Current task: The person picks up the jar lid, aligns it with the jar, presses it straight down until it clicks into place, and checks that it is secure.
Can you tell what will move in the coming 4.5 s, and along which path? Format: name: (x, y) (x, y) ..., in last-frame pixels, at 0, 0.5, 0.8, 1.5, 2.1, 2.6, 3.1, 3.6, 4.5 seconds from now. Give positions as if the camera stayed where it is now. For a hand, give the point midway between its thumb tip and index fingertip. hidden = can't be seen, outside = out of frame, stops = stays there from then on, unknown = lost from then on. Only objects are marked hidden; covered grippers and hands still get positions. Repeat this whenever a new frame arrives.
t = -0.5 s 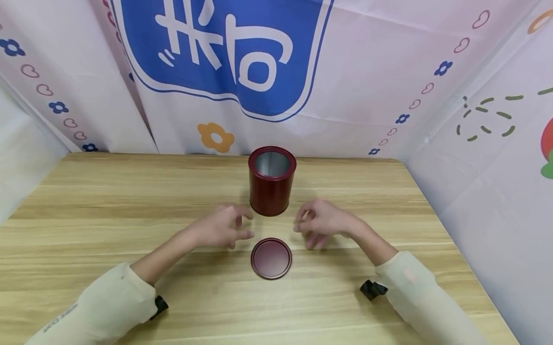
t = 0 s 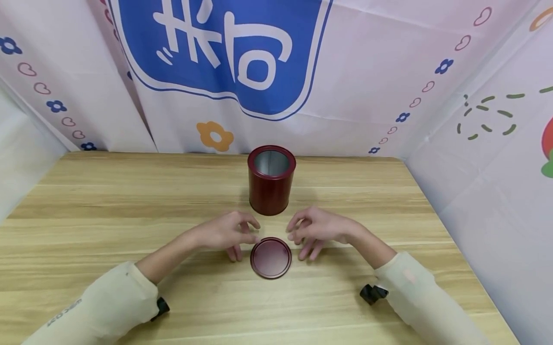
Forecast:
round dark red jar lid: (271, 258) (271, 258) (271, 258) (271, 257) (271, 256) (271, 254) (271, 248) (272, 245) (271, 235)
right hand: (281, 235) (278, 234) (277, 234) (277, 232) (278, 231) (278, 229) (280, 226) (281, 222) (278, 216)

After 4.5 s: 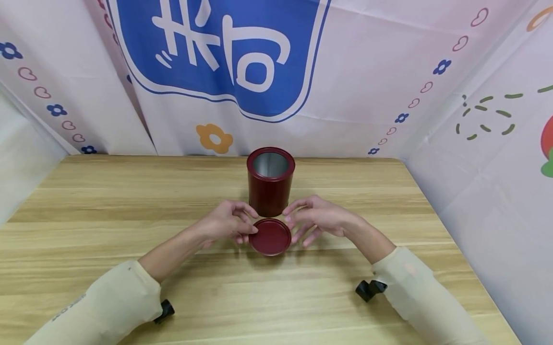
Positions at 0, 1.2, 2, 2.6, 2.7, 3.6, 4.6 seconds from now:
round dark red jar lid: (270, 237) (274, 224) (274, 219) (276, 217) (276, 216) (275, 210) (276, 205)
left hand: (250, 225) (254, 213) (254, 209) (254, 206) (254, 206) (253, 200) (253, 194)
right hand: (277, 217) (278, 213) (281, 208) (282, 205) (282, 205) (282, 199) (284, 193)

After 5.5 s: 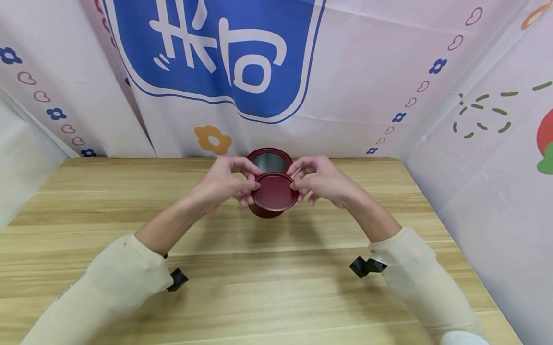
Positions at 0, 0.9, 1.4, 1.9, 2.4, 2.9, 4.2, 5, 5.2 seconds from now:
round dark red jar lid: (275, 193) (274, 183) (272, 178) (270, 172) (270, 170) (271, 171) (268, 163) stops
left hand: (253, 182) (252, 174) (251, 170) (248, 163) (250, 161) (252, 163) (248, 156) stops
right hand: (283, 181) (282, 173) (281, 169) (277, 163) (277, 162) (279, 162) (274, 155) stops

